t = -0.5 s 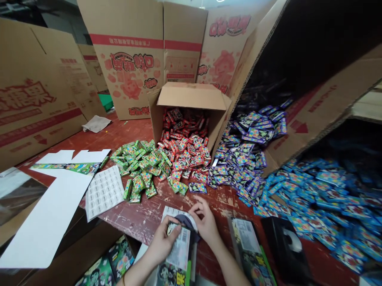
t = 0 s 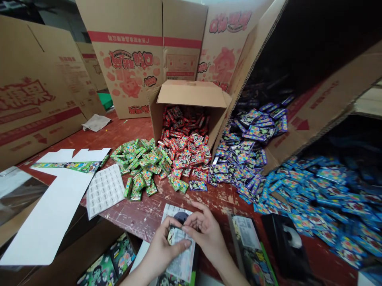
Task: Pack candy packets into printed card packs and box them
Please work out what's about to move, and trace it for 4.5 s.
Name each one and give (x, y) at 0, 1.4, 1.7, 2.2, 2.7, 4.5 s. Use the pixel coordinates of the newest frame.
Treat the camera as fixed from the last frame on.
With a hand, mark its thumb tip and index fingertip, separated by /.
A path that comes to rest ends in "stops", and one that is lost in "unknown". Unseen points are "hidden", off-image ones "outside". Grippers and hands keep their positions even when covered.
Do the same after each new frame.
green and black printed card pack: (178, 258) (183, 254) (177, 273) (179, 279) (182, 277) outside
right hand: (184, 225)/(191, 204) (204, 238)/(218, 226) (197, 247)/(208, 230) (196, 237)/(203, 217) (192, 230)/(195, 236) outside

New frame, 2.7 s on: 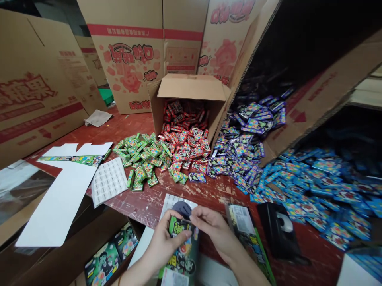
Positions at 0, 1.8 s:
green and black printed card pack: (181, 254) outside
left hand: (189, 230)/(181, 220) (238, 239)/(240, 230)
right hand: (190, 214)/(193, 220) outside

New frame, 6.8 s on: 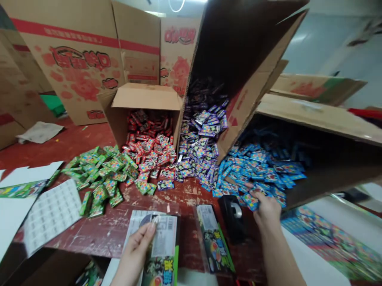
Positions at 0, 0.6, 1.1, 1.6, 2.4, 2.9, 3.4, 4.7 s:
green and black printed card pack: (161, 254) (161, 265) (162, 264) (161, 266) (160, 269) (147, 256) (128, 255) (151, 260)
blue candy packet: (253, 199) (173, 215) (175, 207) (173, 213) (161, 225) hidden hidden hidden
left hand: (156, 224)/(163, 225) (158, 235)/(167, 242) (157, 234)/(167, 242) unknown
right hand: (239, 184)/(238, 186) (172, 211)/(169, 201) (178, 201)/(178, 183) (177, 212)/(172, 196) (173, 221)/(170, 223) (171, 193)/(166, 193) (168, 196)/(165, 181) (164, 211)/(163, 217)

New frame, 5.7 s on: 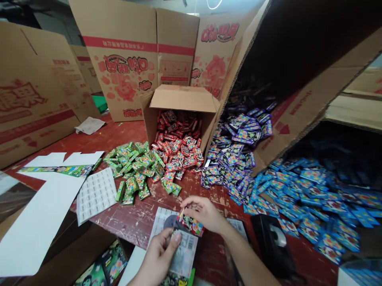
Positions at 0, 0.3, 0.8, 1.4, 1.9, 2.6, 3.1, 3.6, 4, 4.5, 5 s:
green and black printed card pack: (180, 262) (173, 257) (160, 251) (166, 272) (162, 275) (160, 281) (161, 281) outside (162, 284) (160, 280) outside
red candy packet: (191, 225) (171, 221) (165, 217) (178, 233) (174, 233) (173, 234) hidden hidden hidden hidden hidden
green candy packet: (174, 189) (174, 189) (181, 188) (194, 208) (191, 215) (187, 219) (173, 222) (169, 226) (173, 229) (169, 231) hidden
left hand: (182, 233)/(186, 240) (171, 225)/(177, 230) (154, 220)/(160, 213) (177, 239)/(172, 234) (174, 242)/(170, 233) (173, 243)/(168, 236) (173, 241)/(159, 232) (172, 244)/(166, 213) (173, 245)/(166, 211) (168, 240)/(159, 216) (163, 238)/(161, 235)
right hand: (182, 211)/(179, 207) (176, 217)/(177, 219) (179, 195)/(181, 186) (198, 209)/(197, 203) (195, 216)/(191, 213) (193, 218)/(187, 217) (176, 219)/(175, 213) (174, 229)/(173, 221) (174, 227)/(172, 223) (178, 240)/(178, 229) (171, 241)/(170, 238)

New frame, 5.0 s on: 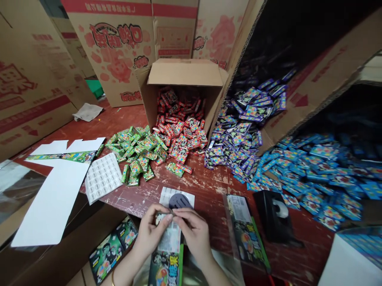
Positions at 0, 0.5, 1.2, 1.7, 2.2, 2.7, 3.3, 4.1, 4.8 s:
green and black printed card pack: (168, 254) (168, 251) (167, 242) (166, 244) (168, 248) (172, 249) (176, 226) (177, 247) (178, 250)
left hand: (170, 213)/(168, 211) (171, 209)/(172, 213) (170, 203)/(169, 207) (171, 204)/(169, 207) (181, 218)/(170, 209) (180, 236)/(176, 219) (178, 214)/(166, 195) (178, 213)/(177, 213) (180, 209)/(181, 211)
right hand: (177, 216)/(176, 213) (180, 212)/(178, 213) (187, 188)/(183, 185) (184, 191)/(186, 176) (176, 209)/(173, 187) (182, 206)/(182, 185) (204, 221)/(212, 195) (193, 223)/(200, 210) (193, 213)/(199, 199)

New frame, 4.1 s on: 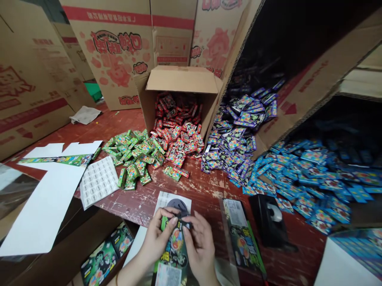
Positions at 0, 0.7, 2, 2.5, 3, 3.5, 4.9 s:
green and black printed card pack: (173, 253) (174, 257) (178, 243) outside outside hidden hidden
green and black printed card pack: (242, 237) (242, 237) (242, 237) (242, 237) (242, 237) (239, 234) (241, 258)
left hand: (174, 218)/(173, 218) (176, 213)/(177, 216) (175, 214)/(171, 208) (244, 196)/(228, 167) (229, 233)/(226, 211) (226, 256)/(243, 255) (215, 247)/(212, 256)
right hand: (189, 228)/(196, 214) (189, 217)/(195, 203) (188, 215)/(182, 215) outside outside (225, 210)/(225, 198) (257, 223)/(253, 233)

